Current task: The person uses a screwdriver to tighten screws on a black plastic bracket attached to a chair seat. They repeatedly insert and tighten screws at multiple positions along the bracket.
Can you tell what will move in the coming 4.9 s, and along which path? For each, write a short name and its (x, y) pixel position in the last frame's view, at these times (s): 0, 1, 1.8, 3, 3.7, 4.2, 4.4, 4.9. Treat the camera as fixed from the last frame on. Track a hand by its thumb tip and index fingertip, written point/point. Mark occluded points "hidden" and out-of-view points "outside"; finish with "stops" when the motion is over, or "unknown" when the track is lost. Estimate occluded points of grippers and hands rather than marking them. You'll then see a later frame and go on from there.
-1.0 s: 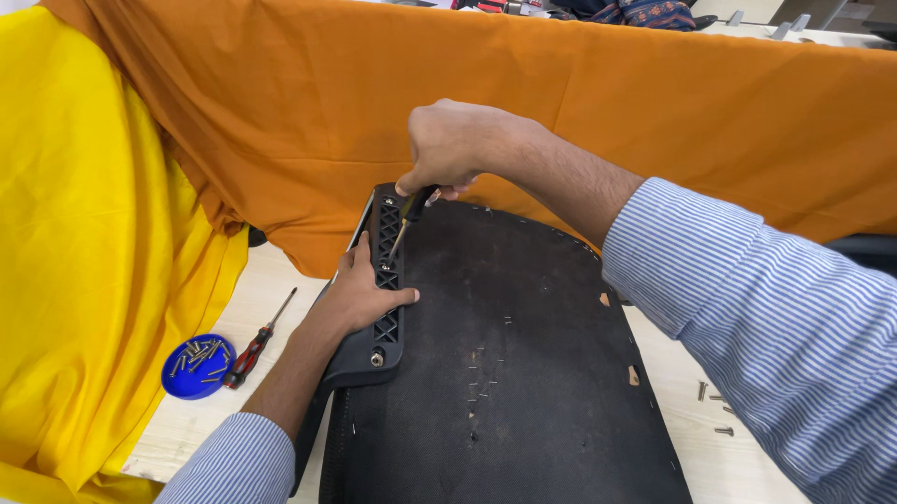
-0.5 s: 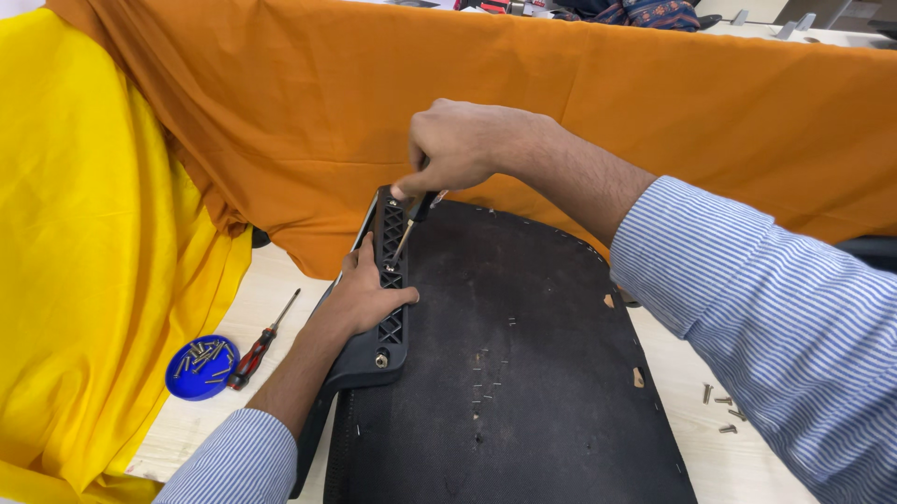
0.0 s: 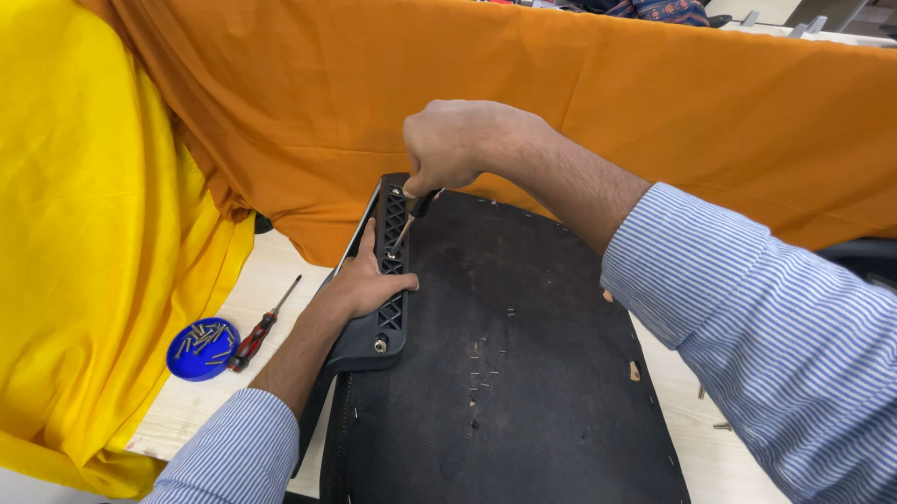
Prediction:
black-handled screwdriver: (415, 211) (419, 207) (407, 209) (416, 212) (469, 261) (546, 320) (507, 331) (514, 354)
left hand: (411, 289)/(359, 221) (413, 293)/(359, 224) (419, 287)/(361, 223) (416, 280)/(360, 231) (418, 272)/(365, 229) (380, 258)/(367, 250) (363, 276)/(360, 294) (396, 321)/(355, 321)
right hand: (414, 191)/(459, 188) (421, 185)/(457, 185) (408, 203)/(435, 195) (417, 196)/(441, 174) (486, 264)/(499, 281) (561, 351)/(547, 358) (517, 361)/(525, 381) (521, 379)/(531, 399)

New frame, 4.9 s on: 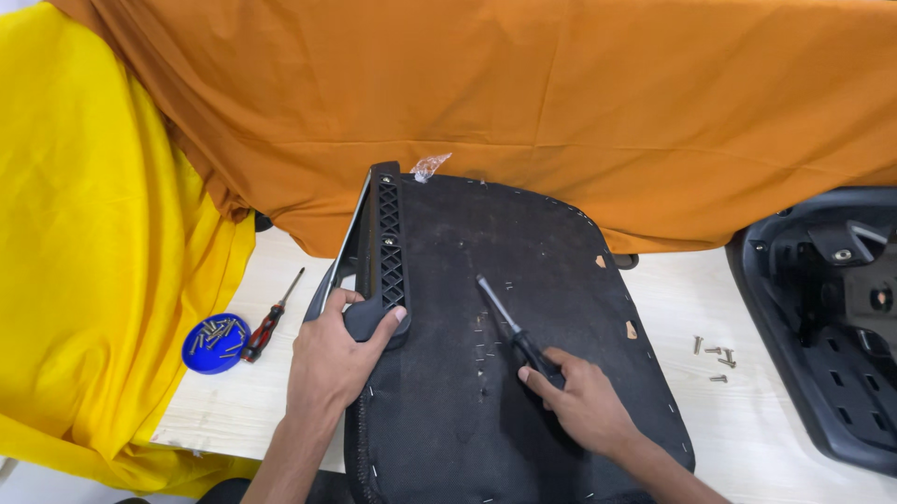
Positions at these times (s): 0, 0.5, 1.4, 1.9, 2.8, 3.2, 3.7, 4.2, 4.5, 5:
black-handled screwdriver: (520, 336) (541, 320) (557, 328) (554, 332) (510, 317) (474, 248) (457, 246) (450, 264) (448, 239) (420, 204)
left hand: (400, 311)/(361, 313) (416, 350)/(367, 304) (419, 328)/(356, 286) (427, 326)/(355, 307) (403, 231)/(388, 204) (413, 249)/(368, 192) (383, 221)/(361, 203) (373, 224)/(351, 208) (381, 232)/(350, 209) (394, 258)/(383, 233)
right hand: (528, 360)/(539, 379) (548, 345)/(538, 363) (555, 348)/(550, 367) (558, 353)/(554, 367) (528, 340)/(525, 323) (495, 272)/(493, 257) (482, 255)/(475, 246) (479, 255)/(475, 262) (466, 217)/(464, 224) (424, 169)/(458, 177)

